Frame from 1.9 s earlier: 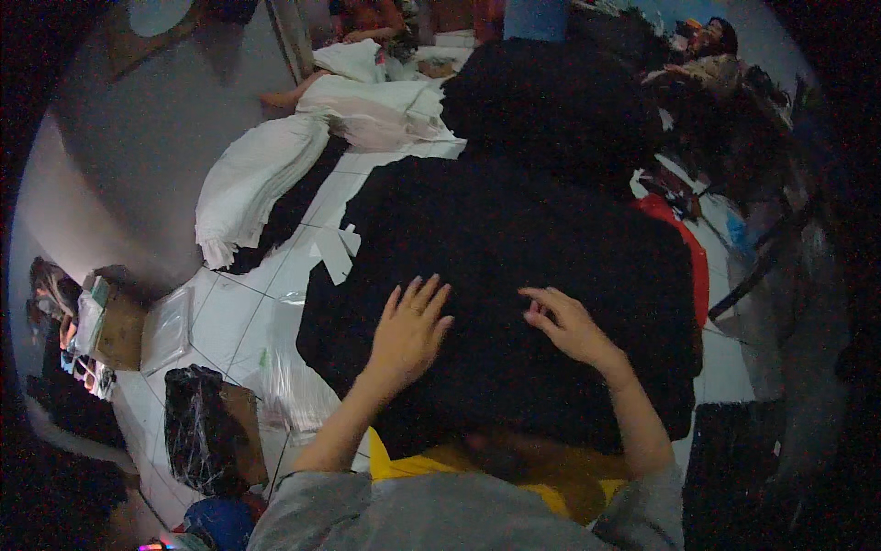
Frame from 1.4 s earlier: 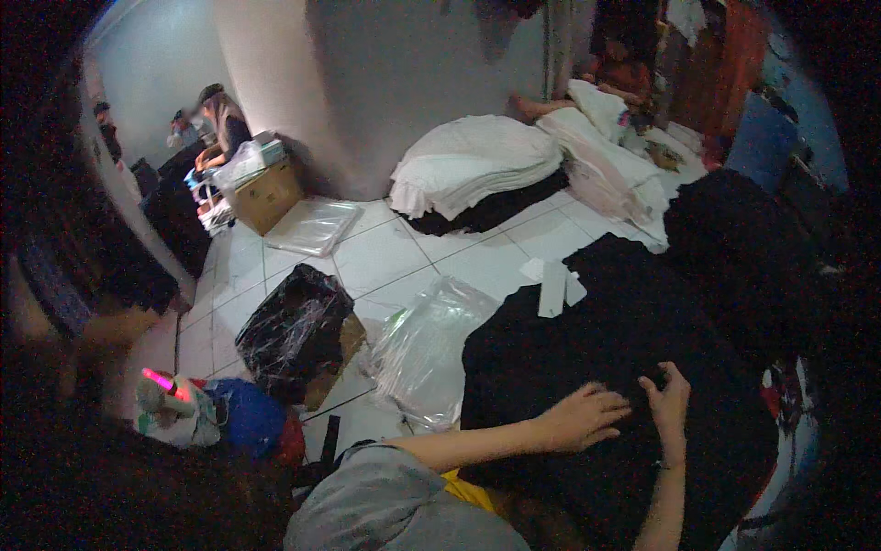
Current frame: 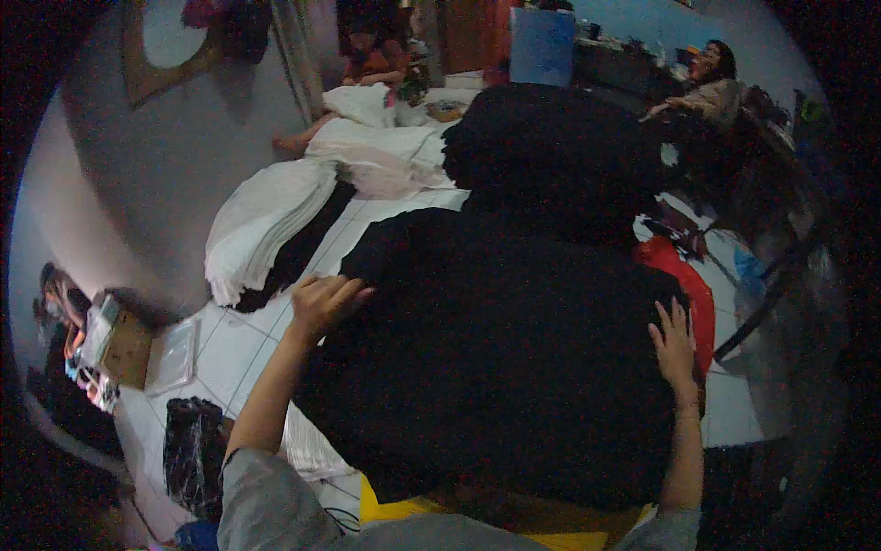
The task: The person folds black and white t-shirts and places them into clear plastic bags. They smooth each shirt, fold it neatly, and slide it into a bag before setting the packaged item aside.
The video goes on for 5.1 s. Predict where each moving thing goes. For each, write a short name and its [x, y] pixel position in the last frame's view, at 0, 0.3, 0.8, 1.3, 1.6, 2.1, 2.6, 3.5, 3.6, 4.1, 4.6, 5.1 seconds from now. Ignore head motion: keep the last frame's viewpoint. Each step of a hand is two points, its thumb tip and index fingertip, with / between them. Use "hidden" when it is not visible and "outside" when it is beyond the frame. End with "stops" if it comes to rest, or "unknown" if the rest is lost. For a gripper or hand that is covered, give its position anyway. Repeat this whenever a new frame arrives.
black printed t-shirt with white tag: [489, 351] [491, 358] [517, 361] [521, 354] [515, 357] [505, 385] [489, 373] [475, 372] [471, 373] [477, 380] [474, 383] [460, 380]
left hand: [371, 287]/[358, 286] [297, 224]/[295, 238] [409, 222]/[391, 229] [409, 209]/[398, 208] [410, 211]/[401, 198] [364, 307]/[366, 290] [392, 282]/[377, 294] [366, 371]/[371, 363] [369, 364]/[371, 355] [375, 364]/[368, 346] [371, 365]/[367, 356] [358, 387]/[370, 372]
right hand: [656, 332]/[664, 307] [644, 328]/[653, 305] [663, 293]/[672, 288] [673, 298]/[679, 296] [672, 297]/[675, 294] [674, 360]/[669, 352] [458, 276]/[473, 263] [491, 389]/[470, 375] [487, 368]/[477, 358] [619, 376]/[615, 353] [469, 374]/[465, 364] [488, 407]/[475, 405]

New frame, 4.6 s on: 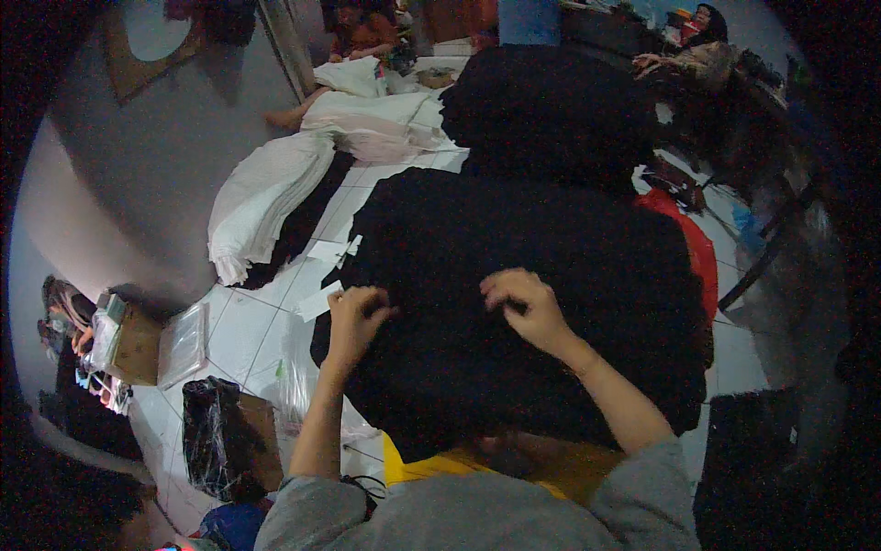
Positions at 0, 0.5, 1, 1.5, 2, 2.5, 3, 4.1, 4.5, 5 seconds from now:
black printed t-shirt with white tag: [502, 324] [487, 320] [492, 315] [489, 326] [484, 318] [494, 319] [518, 321] [545, 319] [548, 310] [507, 322]
left hand: [392, 314]/[387, 305] [380, 339]/[393, 320] [255, 338]/[251, 334] [411, 342]/[405, 330] [208, 370]/[163, 368] [394, 271]/[392, 283] [382, 233]/[379, 222] [425, 253]/[426, 226] [443, 257]/[439, 228] [526, 323]/[533, 286]
right hand: [497, 312]/[493, 301] [519, 347]/[506, 346] [521, 349]/[510, 346] [521, 348]/[509, 342] [520, 343]/[495, 335] [499, 262]/[505, 251] [667, 303]/[658, 285] [558, 292]/[559, 261] [680, 293]/[690, 291] [690, 332]/[695, 310]

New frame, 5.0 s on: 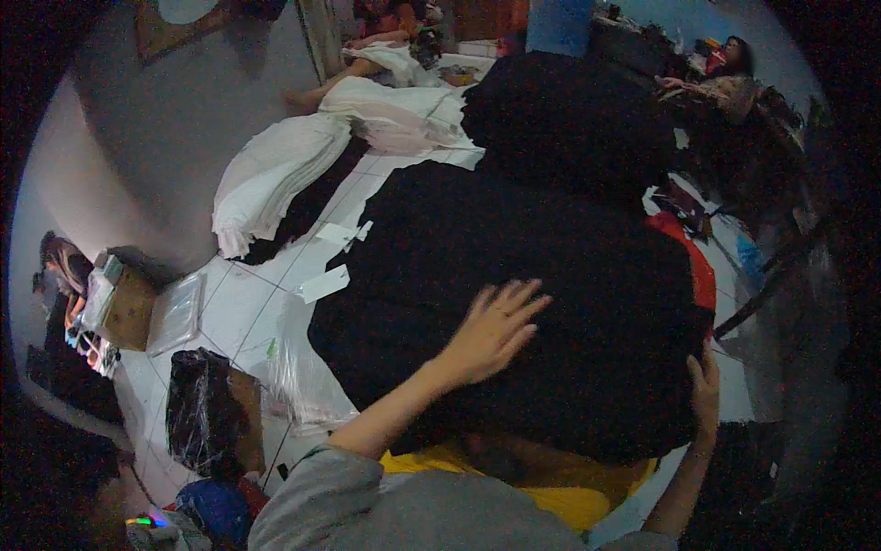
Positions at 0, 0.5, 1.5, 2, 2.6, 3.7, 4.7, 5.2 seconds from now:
black printed t-shirt with white tag: [509, 324] [483, 316] [507, 335] [554, 344] [560, 349] [535, 359] [554, 351] [537, 364]
clear plastic bag: hidden hidden hidden hidden hidden hidden [311, 356] [278, 367]
left hand: [530, 326]/[541, 291] [331, 248]/[369, 218] [495, 406]/[498, 423] [545, 277]/[547, 265] [515, 420]/[541, 367] [358, 278]/[365, 277] [347, 390]/[342, 389] [241, 343]/[250, 339]
right hand: [687, 354]/[694, 333] [391, 312]/[381, 271] [543, 252]/[554, 254] [617, 319]/[635, 296] [582, 439]/[581, 410] [624, 344]/[639, 338] [644, 343]/[648, 339] [629, 365]/[636, 335]

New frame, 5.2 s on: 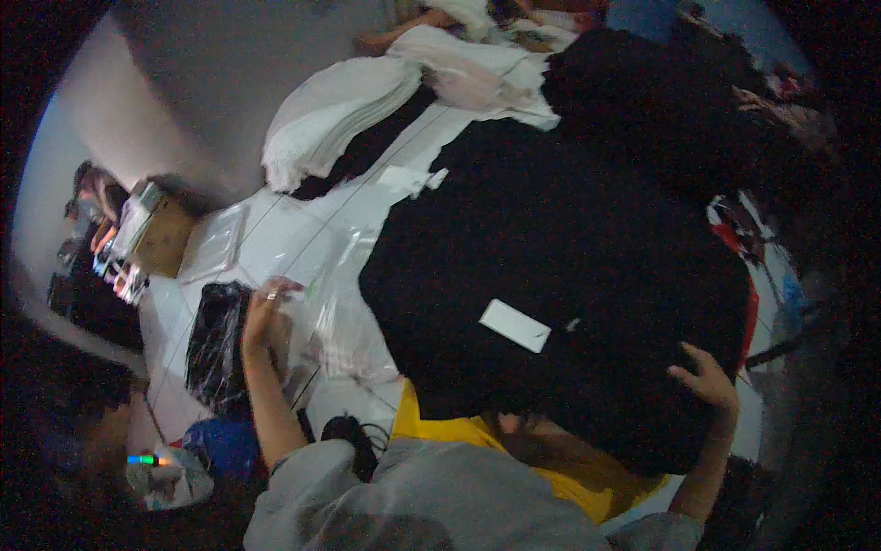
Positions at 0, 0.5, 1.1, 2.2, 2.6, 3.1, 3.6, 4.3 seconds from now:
black printed t-shirt with white tag: [585, 351] [597, 476] [592, 472] [592, 373] [589, 322] [657, 322] [663, 311] [644, 308]
clear plastic bag: [317, 310] [565, 256] [619, 271] [625, 246] [600, 261] [663, 302] [668, 298] [646, 301]
left hand: [281, 280]/[291, 277] [594, 313]/[615, 286] [610, 318]/[631, 310] [548, 276]/[527, 234] [519, 288]/[502, 231] [620, 265]/[607, 207] [593, 206]/[592, 209] [598, 235]/[589, 244]
right hand: [674, 373]/[685, 344] [664, 534]/[649, 507] [654, 531]/[646, 503] [638, 445]/[619, 426] [666, 358]/[647, 337] [669, 442]/[662, 426] [700, 321]/[690, 306] [608, 230]/[614, 201]

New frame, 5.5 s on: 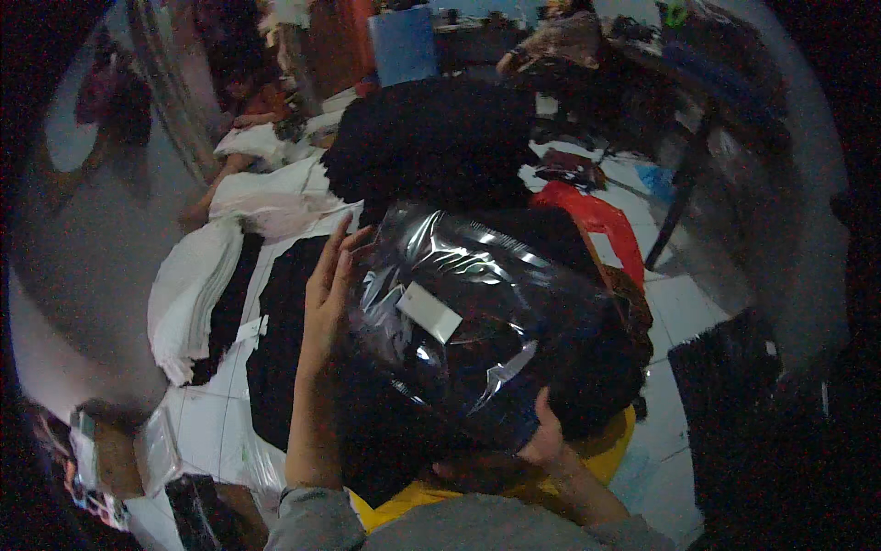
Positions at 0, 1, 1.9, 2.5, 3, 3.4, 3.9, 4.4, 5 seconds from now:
black printed t-shirt with white tag: [468, 337] [449, 361] [409, 434] [394, 243] [439, 339] [442, 342] [438, 327] [419, 288] [421, 291]
clear plastic bag: [468, 331] [447, 354] [403, 420] [396, 248] [440, 341] [443, 346] [440, 331] [420, 293] [421, 296]
left hand: [342, 254]/[349, 219] [556, 315]/[572, 298] [244, 356]/[249, 339] [343, 318]/[343, 313] [384, 274]/[389, 266] [402, 269]/[386, 246] [435, 380]/[435, 339] [441, 370]/[442, 327] [508, 367]/[510, 354]
right hand: [543, 389]/[495, 388] [514, 448]/[525, 457] [683, 266]/[677, 260] [516, 285]/[512, 283] [458, 292]/[459, 281] [440, 268]/[450, 236] [479, 379]/[466, 342] [514, 318]/[501, 302] [525, 341]/[505, 330]

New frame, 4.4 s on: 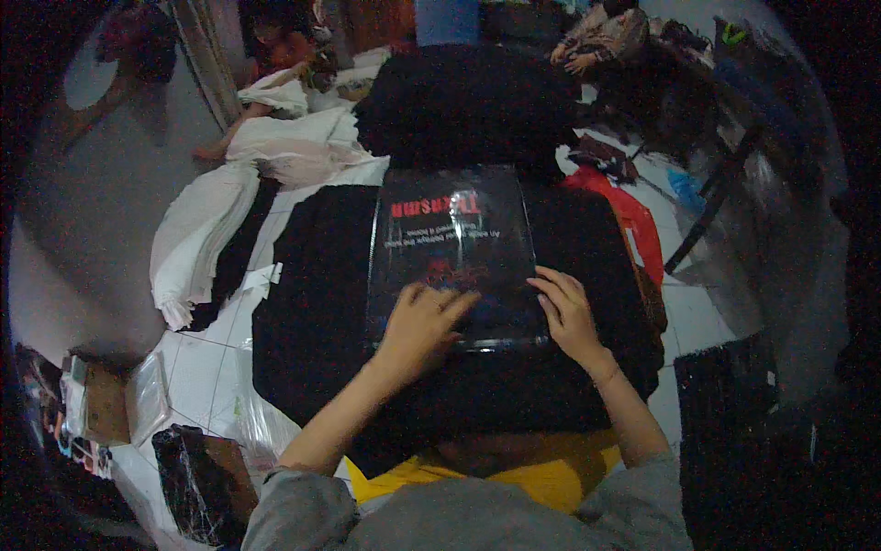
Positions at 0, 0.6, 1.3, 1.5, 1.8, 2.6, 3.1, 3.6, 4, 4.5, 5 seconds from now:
black printed t-shirt with white tag: [452, 252] [452, 256] [454, 255] [452, 256] [450, 255] [455, 253] [486, 302] [487, 319] [489, 320] [502, 303] [604, 381]
clear plastic bag: [452, 258] [452, 261] [454, 261] [452, 260] [450, 259] [455, 253] [486, 302] [487, 319] [489, 320] [502, 303] [604, 381]
left hand: [463, 342]/[471, 297] [531, 348]/[534, 335] [152, 470]/[141, 464] [241, 366]/[239, 350] [357, 349]/[365, 342] [348, 311]/[329, 291] [377, 306]/[339, 263] [410, 263]/[400, 237] [426, 352]/[421, 313] [425, 332]/[407, 304] [494, 387]/[484, 355]
right hand: [545, 298]/[534, 280] [552, 323]/[533, 309] [555, 319]/[558, 307] [547, 328]/[553, 314] [545, 333]/[550, 331] [451, 343]/[447, 328] [608, 276]/[603, 266] [534, 253]/[547, 229] [529, 346]/[537, 303] [548, 384]/[550, 378] [678, 380]/[668, 379]

